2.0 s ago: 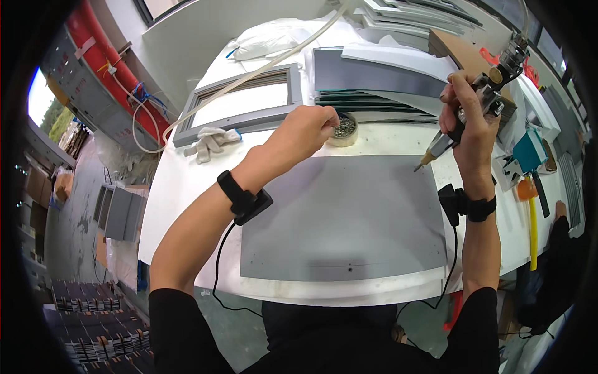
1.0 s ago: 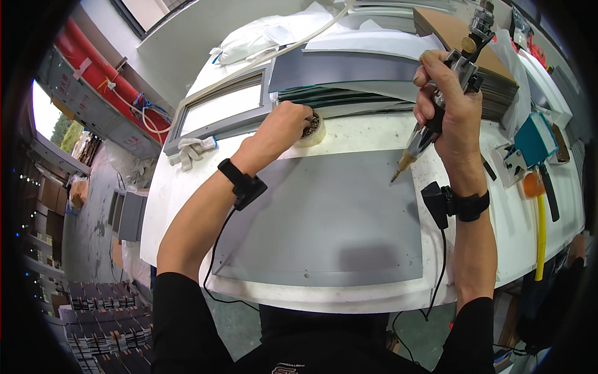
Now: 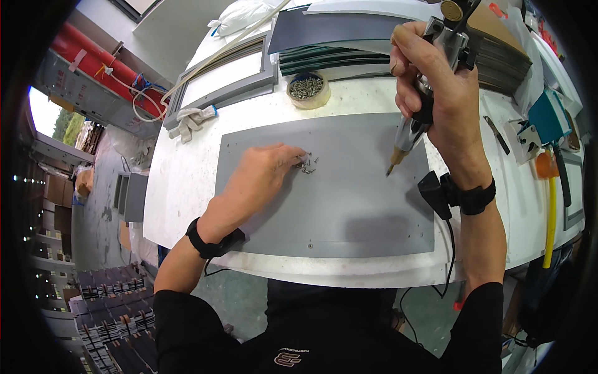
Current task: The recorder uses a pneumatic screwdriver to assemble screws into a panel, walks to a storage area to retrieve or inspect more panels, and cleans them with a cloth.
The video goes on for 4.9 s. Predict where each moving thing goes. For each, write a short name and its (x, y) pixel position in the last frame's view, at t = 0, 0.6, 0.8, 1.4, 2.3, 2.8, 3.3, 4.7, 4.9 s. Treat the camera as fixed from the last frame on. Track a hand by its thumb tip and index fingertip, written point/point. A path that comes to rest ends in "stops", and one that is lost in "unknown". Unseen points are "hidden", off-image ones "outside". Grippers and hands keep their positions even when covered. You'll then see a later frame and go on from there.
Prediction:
pneumatic screwdriver: (429, 82) (426, 81) (429, 79) (421, 97) (172, 245) (164, 243) (139, 233) (193, 170) (301, 90)
small metal screw: hidden hidden hidden hidden (255, 252) (257, 248) (214, 238) (229, 236) (229, 236)
left hand: (292, 162)/(302, 155) (303, 82)/(306, 84) (304, 83)/(305, 85) (232, 185)/(234, 179) (230, 260)/(228, 249) (233, 256)/(231, 245) (228, 236)/(228, 229) (236, 219)/(236, 206) (282, 163)/(280, 158)
right hand: (403, 32)/(394, 47) (395, 38)/(388, 52) (396, 39)/(388, 52) (405, 56)/(395, 62) (118, 207)/(124, 211) (116, 203)/(121, 211) (109, 208)/(134, 212) (148, 121)/(173, 125) (307, 17)/(281, 47)

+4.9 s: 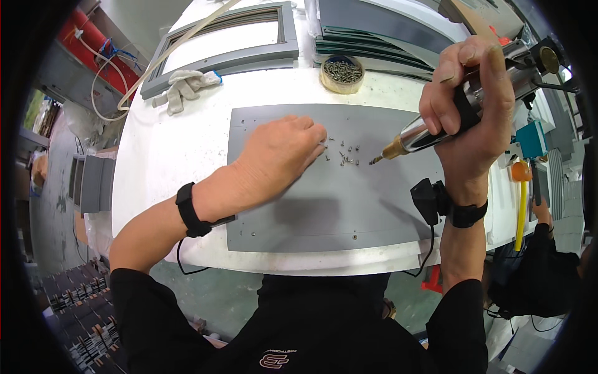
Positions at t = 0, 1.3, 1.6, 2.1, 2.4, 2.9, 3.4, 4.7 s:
pneumatic screwdriver: (467, 107) (313, 82) (310, 79) (276, 73) (245, 49) (239, 49) (231, 56) (510, 171)
small metal screw: hidden (276, 161) (276, 162) (270, 152) (265, 127) (257, 119) (257, 122) hidden
left hand: (317, 148)/(315, 142) (255, 168)/(249, 157) (255, 169)/(247, 157) (251, 156)/(242, 147) (248, 131)/(243, 122) (249, 124)/(252, 113) (247, 146)/(250, 121) (323, 141)/(323, 135)
right hand: (506, 68)/(461, 60) outside outside outside outside/(226, 16) (206, 8)/(211, 41) (192, 23)/(205, 53) (551, 146)/(526, 135)

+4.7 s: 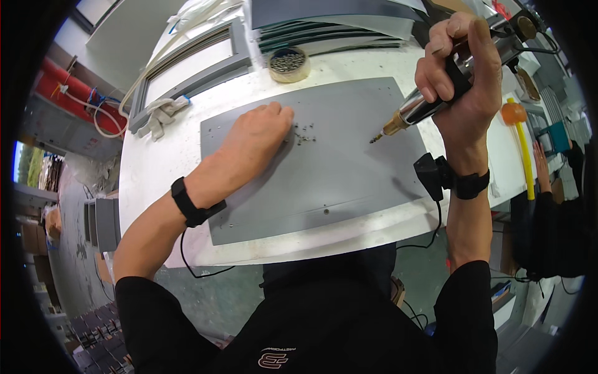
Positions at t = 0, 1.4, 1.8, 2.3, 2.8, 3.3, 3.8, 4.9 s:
pneumatic screwdriver: (452, 82) (497, 157) (503, 156) (504, 140) (495, 143) (502, 141) (502, 122) (474, 85)
small metal screw: hidden (362, 193) (371, 188) (407, 180) (419, 183) stops
left hand: (280, 129)/(279, 123) (372, 192)/(368, 184) (382, 190)/(383, 180) (402, 184)/(407, 172) (399, 184)/(407, 167) (328, 163)/(331, 149) (280, 147)/(280, 139) (366, 141)/(364, 135)
right hand: (488, 33)/(450, 34) (553, 131)/(530, 123) (553, 127)/(528, 120) (508, 106)/(482, 118) (492, 117)/(472, 122) (506, 127)/(488, 121) (547, 97)/(519, 87) (525, 55)/(496, 50)

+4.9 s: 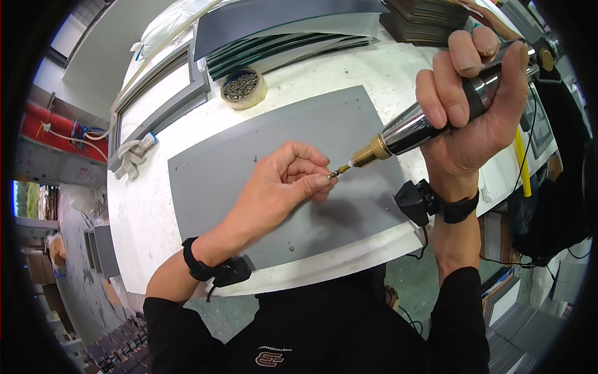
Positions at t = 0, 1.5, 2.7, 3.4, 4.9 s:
pneumatic screwdriver: (450, 106) (366, 30) (472, 118) (473, 141) (474, 160)
small metal screw: (332, 175) (346, 101) stops
small metal screw: hidden hidden hidden (340, 196) (395, 198)
left hand: (326, 174)/(324, 165) (326, 132)/(335, 109) (274, 183)/(272, 177) (333, 200)/(326, 192) (360, 196)/(362, 182)
right hand: (527, 57)/(485, 52) (322, 8)/(326, 26) (543, 83)/(496, 65) (544, 100)/(492, 86) (481, 156)/(441, 140)

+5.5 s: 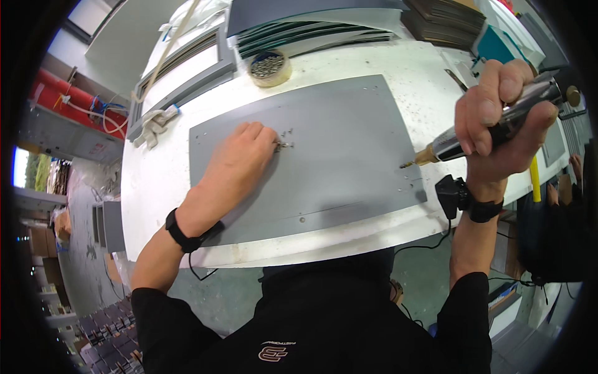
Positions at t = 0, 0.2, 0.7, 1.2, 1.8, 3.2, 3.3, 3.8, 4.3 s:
pneumatic screwdriver: (491, 123) (494, 119) (468, 115) (468, 109) (454, 70) (463, 81) (465, 82) (469, 84) (469, 90)
small metal screw: hidden hidden (338, 175) (352, 167) (393, 131) hidden hidden hidden hidden
left hand: (273, 149)/(272, 141) (272, 147)/(271, 139) (333, 179)/(324, 172) (348, 165)/(349, 159) (379, 132)/(384, 127) (283, 135)/(288, 128) (282, 136)/(286, 132) (301, 130)/(297, 124) (356, 140)/(352, 132)
right hand: (558, 117)/(504, 87) (559, 112)/(512, 82) (542, 84)/(500, 60) (542, 74)/(496, 50) (453, 20)/(438, 33) (510, 48)/(473, 41) (513, 49)/(476, 41) (516, 50)/(482, 45) (527, 59)/(501, 50)

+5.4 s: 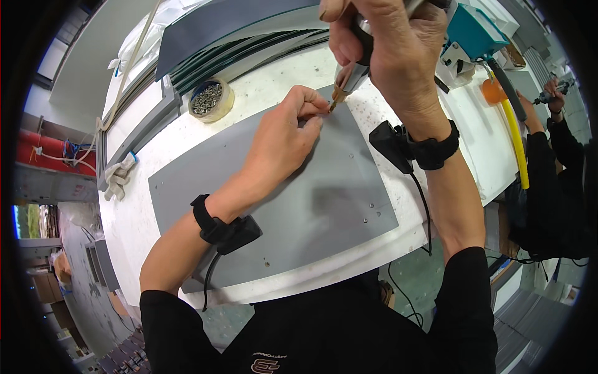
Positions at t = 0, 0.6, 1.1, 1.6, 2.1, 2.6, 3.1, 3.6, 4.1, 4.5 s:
pneumatic screwdriver: (369, 42) (347, 44) (353, 42) (404, 163) (317, 264) (282, 286) (259, 297) (192, 331) (176, 320) (191, 302)
small metal screw: hidden hidden hidden hidden (282, 230) (289, 226) (290, 225) (285, 237) (267, 256) (267, 254)
left hand: (318, 121)/(318, 108) (290, 108)/(293, 94) (224, 180)/(229, 169) (229, 180)/(227, 174) (251, 257)/(243, 255) (249, 259)/(246, 253) (251, 260)/(246, 253) (260, 257)/(257, 252) (262, 274)/(255, 257) (238, 248)/(235, 235)
right hand: outside outside/(320, 31) outside (554, 128)/(452, 81) (522, 244)/(335, 247) (478, 353)/(264, 307) outside/(225, 336) outside/(158, 300) (164, 355)/(184, 274) (160, 363)/(155, 265)

